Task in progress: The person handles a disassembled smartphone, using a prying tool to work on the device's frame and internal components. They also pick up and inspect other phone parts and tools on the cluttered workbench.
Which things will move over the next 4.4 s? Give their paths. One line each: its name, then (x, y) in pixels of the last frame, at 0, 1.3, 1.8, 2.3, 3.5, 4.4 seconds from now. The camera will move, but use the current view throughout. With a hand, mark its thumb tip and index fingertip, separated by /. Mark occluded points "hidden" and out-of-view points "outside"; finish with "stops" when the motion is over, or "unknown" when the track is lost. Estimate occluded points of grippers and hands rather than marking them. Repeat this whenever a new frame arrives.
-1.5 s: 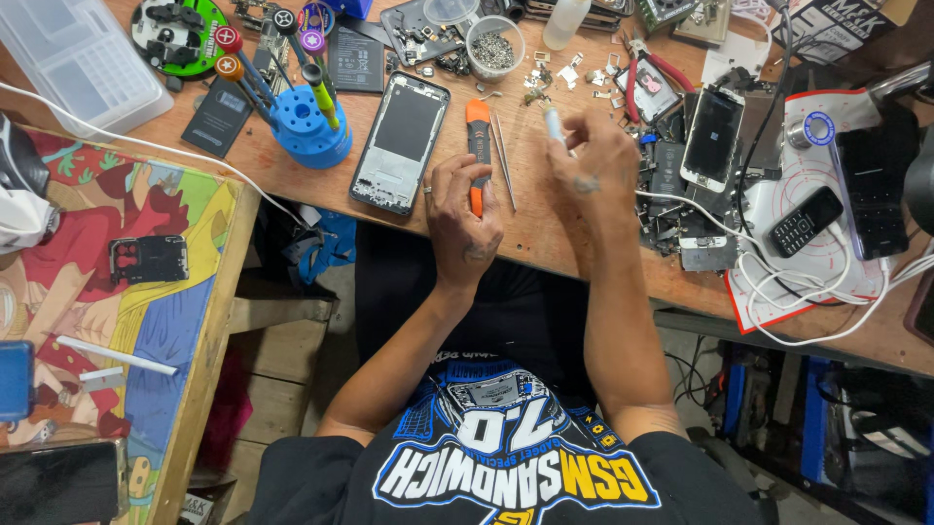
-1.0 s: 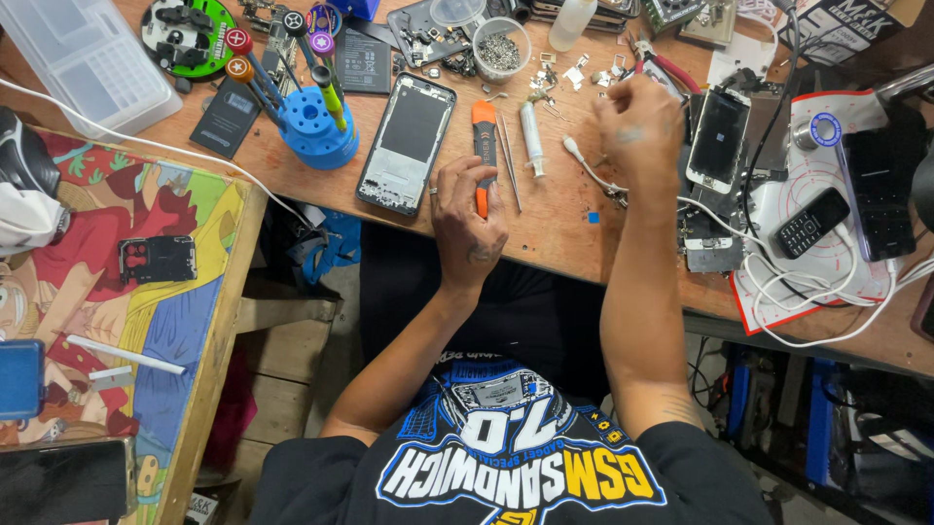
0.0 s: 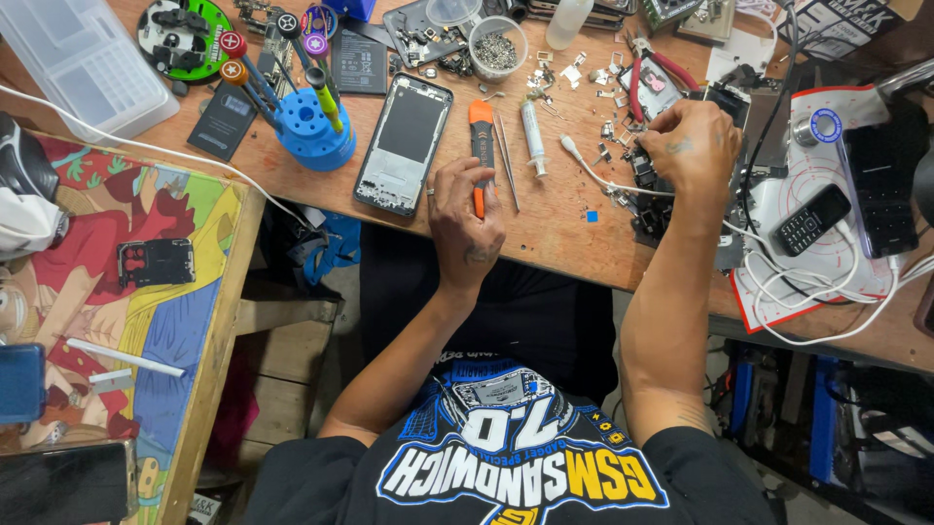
blue-capped screwdriver: hidden (541, 146) (530, 139) (446, 136) (281, 128) (286, 118)
left hand: (488, 192)/(488, 174) (534, 196)/(518, 189) (524, 172)/(514, 166) (458, 151)/(451, 135) (303, 140)/(294, 134) (475, 187)/(469, 162)
right hand: (642, 139)/(656, 131) (554, 111)/(554, 97) (537, 121)/(548, 95) (508, 138)/(519, 101) (496, 143)/(498, 128) (524, 149)/(526, 137)

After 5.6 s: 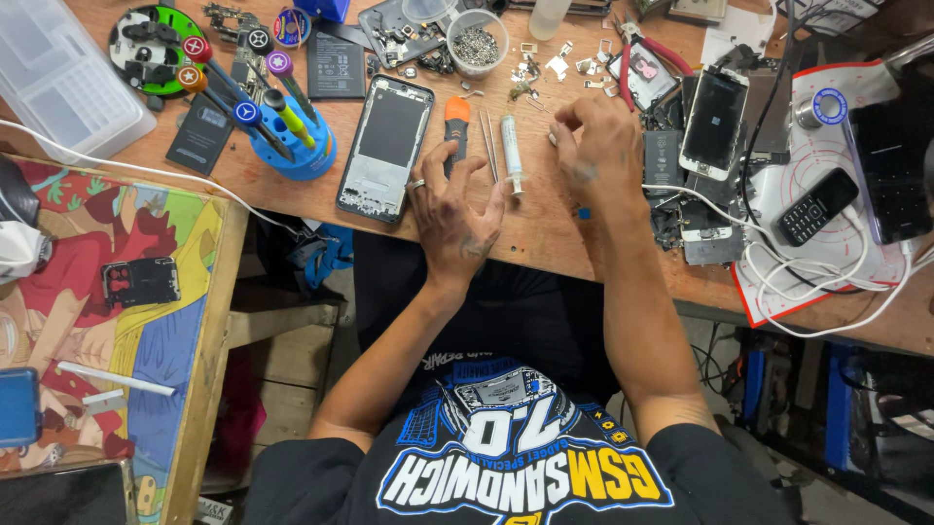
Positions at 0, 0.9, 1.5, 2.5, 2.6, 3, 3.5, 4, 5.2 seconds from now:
white charging cable: (689, 193) (688, 193) (697, 191) (736, 153) (735, 167) (739, 155) (817, 274) stops
left hand: (509, 188)/(483, 166) (504, 191)/(482, 166) (504, 192)/(483, 170) (488, 186)/(477, 175) (486, 185)/(476, 175) (485, 187)/(477, 176) (487, 187)/(477, 177) (482, 182)/(473, 172) (477, 181)/(472, 171)
right hand: (553, 129)/(560, 126) (556, 112)/(558, 116) (559, 136)/(570, 130) (854, 72)/(858, 72) (885, 84)/(890, 77) (887, 135)/(895, 133) (754, 144)/(771, 126) (732, 138)/(774, 107) (688, 151)/(747, 115)

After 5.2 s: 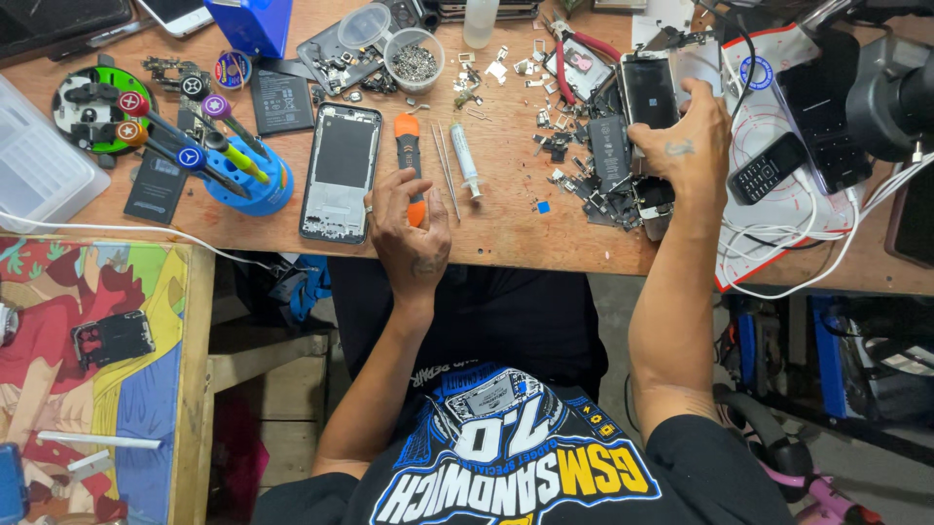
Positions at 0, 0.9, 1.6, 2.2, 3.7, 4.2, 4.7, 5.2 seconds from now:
white-framed phone screen: (651, 96) (663, 96) (638, 114) (632, 110) (619, 68) (607, 65) (622, 80) (619, 89)
right hand: (636, 129)/(687, 85) (630, 126)/(689, 91) (621, 140)/(669, 101) (611, 144)/(656, 110) (605, 103)/(640, 69) (595, 105)/(636, 64) (600, 113)/(651, 72) (609, 108)/(647, 79)

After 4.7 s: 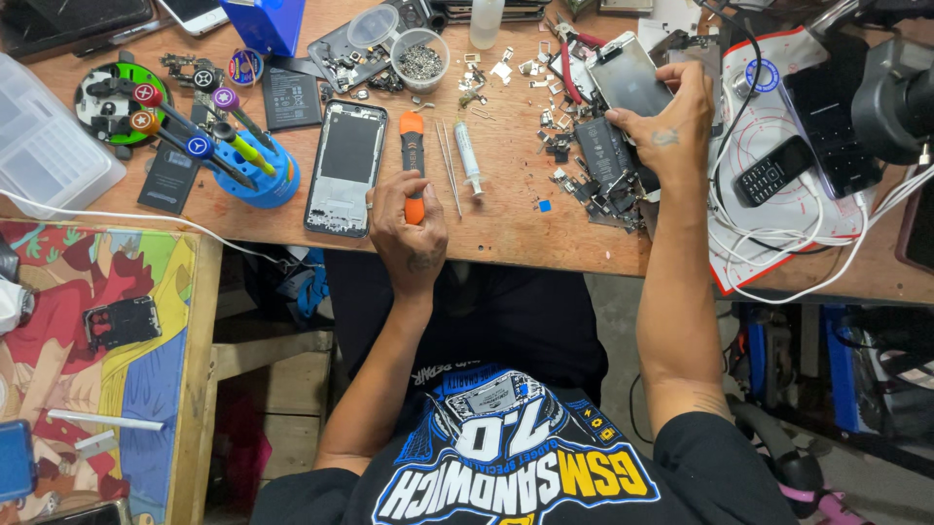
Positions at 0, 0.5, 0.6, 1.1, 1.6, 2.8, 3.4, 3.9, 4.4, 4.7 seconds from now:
white-framed phone screen: (630, 82) (626, 91) (627, 96) (617, 97) (601, 109) (627, 96) stops
left hand: (426, 189)/(423, 185) (428, 187)/(426, 181) (428, 185)/(426, 180) (408, 179)/(408, 177) (394, 180)/(391, 177) (408, 173)/(407, 173) (403, 176)/(398, 176) (408, 168)/(404, 171) (415, 178)/(412, 176) (414, 178)/(411, 179)
right hand: (608, 115)/(662, 74) (618, 110)/(657, 81) (627, 112)/(662, 85) (616, 115)/(643, 92) (601, 128)/(625, 102) (736, 178)/(743, 166) (790, 251)/(794, 244) (857, 286)/(859, 286) (833, 298)/(833, 301) (722, 316)/(711, 313)

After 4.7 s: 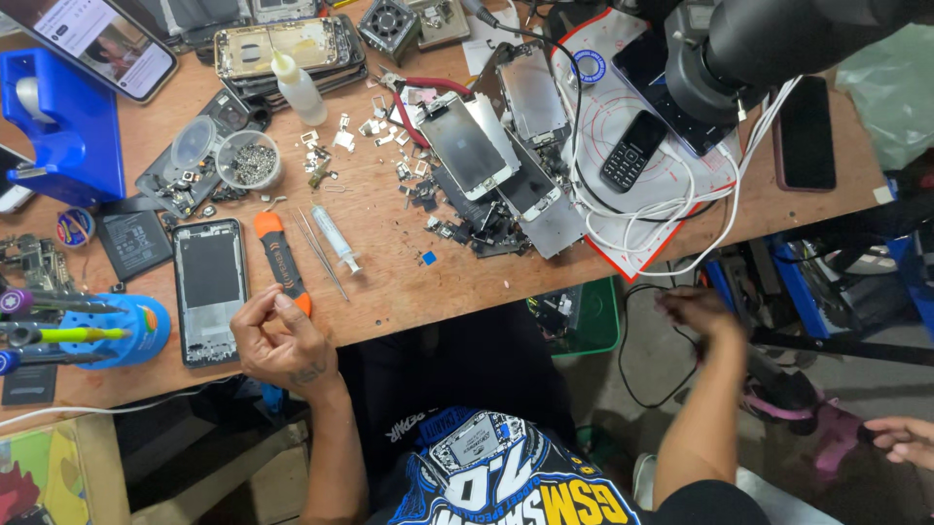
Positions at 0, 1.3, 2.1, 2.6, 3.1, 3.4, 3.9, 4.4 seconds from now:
white-framed phone screen: (466, 146) (466, 146) (466, 146) (462, 133) (476, 125) (468, 153) (555, 253) (672, 334)
green plastic bin: (575, 319) (563, 334) (548, 365) stops
left hand: (278, 294)/(277, 293) (280, 292)/(278, 288) (285, 292)/(283, 288) (281, 291)/(279, 285) (345, 272)/(337, 261) (452, 213)/(428, 177) (535, 284)/(545, 270) (651, 340)/(648, 326)
right hand: (655, 294)/(645, 293) (563, 363)/(572, 342) (569, 318)/(570, 306) (457, 167)/(501, 113) (475, 155)/(512, 113) (479, 201)/(512, 154) (545, 307)/(572, 244) (660, 376)/(648, 324)

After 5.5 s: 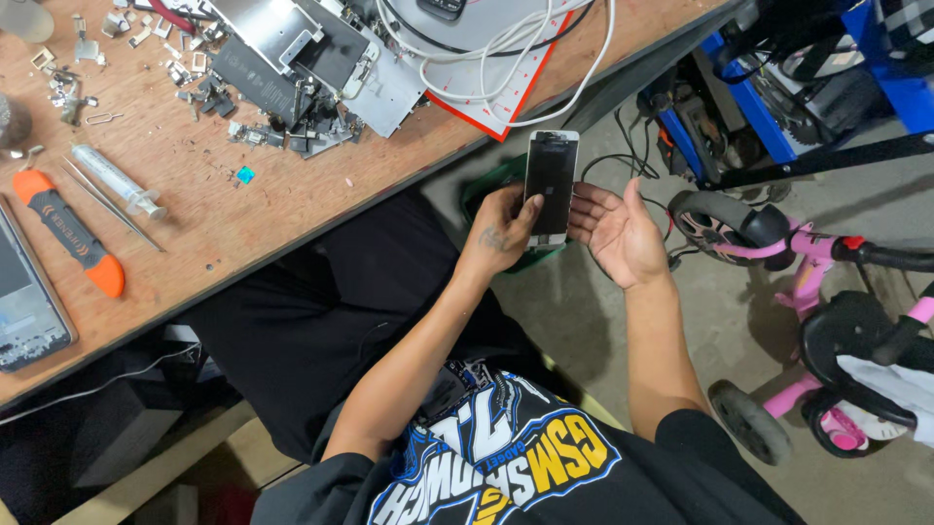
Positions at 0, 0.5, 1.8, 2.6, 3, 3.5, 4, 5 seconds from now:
white-framed phone screen: (550, 187) (558, 200) (479, 236) stops
silver-backed display panel: (270, 25) (270, 25) (270, 25) (233, 18) outside (257, 42) (300, 38) outside
white-framed phone screen with dark backing: (337, 55) (337, 55) (337, 55) (337, 55) (337, 55) (337, 55) (330, 40) (315, 7)
left hand: (541, 197)/(541, 209) (544, 204)/(541, 198) (365, 162)/(363, 148) (246, 163)/(241, 152) (248, 159)/(244, 147) (246, 152)/(240, 136) stops
right hand: (637, 180)/(575, 188) (571, 228)/(571, 210) (473, 190)/(474, 169) (262, 72)/outside outside (309, 50)/(307, 37) (316, 83)/(328, 15) (329, 30)/outside

